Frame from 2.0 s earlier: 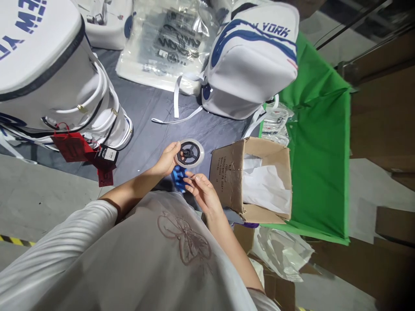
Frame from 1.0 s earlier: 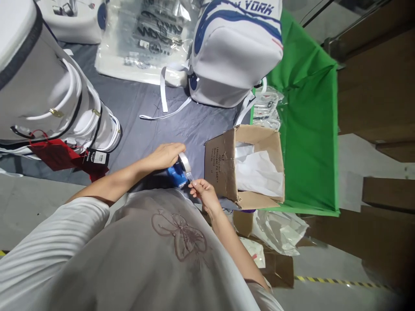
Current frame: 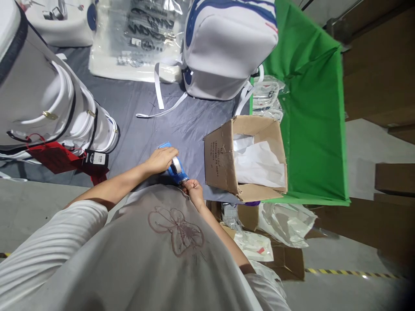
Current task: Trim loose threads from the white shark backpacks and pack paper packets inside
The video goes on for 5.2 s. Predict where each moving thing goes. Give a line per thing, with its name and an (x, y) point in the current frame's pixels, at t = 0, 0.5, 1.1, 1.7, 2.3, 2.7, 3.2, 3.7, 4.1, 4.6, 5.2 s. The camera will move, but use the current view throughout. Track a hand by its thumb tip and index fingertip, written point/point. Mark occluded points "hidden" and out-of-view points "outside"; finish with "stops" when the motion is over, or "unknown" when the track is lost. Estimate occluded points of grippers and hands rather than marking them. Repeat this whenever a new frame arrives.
right hand: (183, 181)/(187, 183) (183, 181)/(186, 186) (187, 177)/(186, 174) (184, 177)/(185, 179) (184, 181)/(186, 185) stops

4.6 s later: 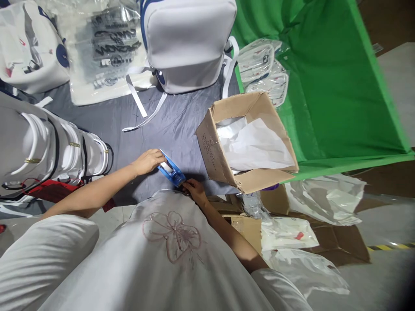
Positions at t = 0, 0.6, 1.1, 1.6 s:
left hand: (162, 163)/(166, 163) (164, 170)/(167, 157) stops
right hand: (182, 183)/(185, 186) (182, 183)/(185, 185) (182, 184)/(183, 187) (187, 192)/(190, 195)

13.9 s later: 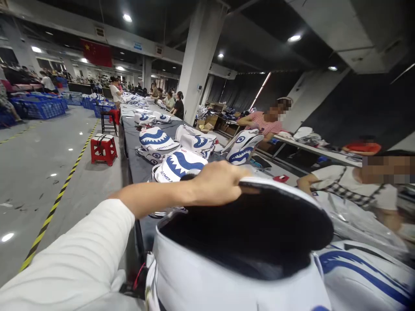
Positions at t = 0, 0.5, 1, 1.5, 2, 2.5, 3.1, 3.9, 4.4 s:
white shark backpack: (240, 255) (195, 278) (191, 261) (204, 247) (206, 249) (207, 251) (205, 250) (208, 250) (202, 248)

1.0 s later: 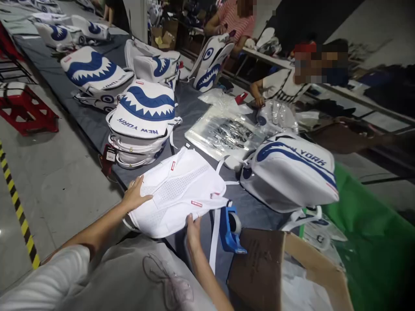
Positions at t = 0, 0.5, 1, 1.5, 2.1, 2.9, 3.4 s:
white shark backpack: (176, 192) (184, 179) (186, 180) (187, 181) (186, 180) (188, 180) (183, 181)
left hand: (150, 197)/(142, 178) (169, 206)/(163, 183) (163, 206)/(162, 183) (171, 197)/(167, 185) (158, 182)/(168, 187) (158, 182)/(168, 187) (175, 196)/(167, 183)
right hand: (193, 213)/(201, 209) (179, 208)/(180, 199) (175, 212)/(175, 208) (173, 212)/(174, 204) (173, 213)/(174, 205) (174, 219)/(174, 211) (193, 234)/(193, 223)

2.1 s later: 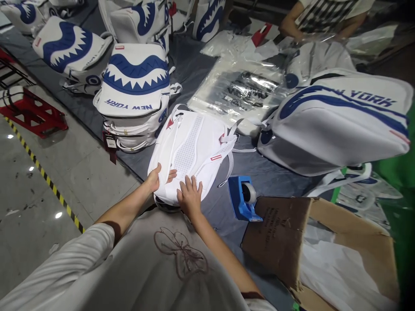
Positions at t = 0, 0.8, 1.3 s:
left hand: (159, 162)/(172, 166) (160, 162)/(172, 165) (178, 174)/(169, 161)
right hand: (179, 190)/(180, 183) (180, 196)/(180, 188) (200, 208)/(200, 198)

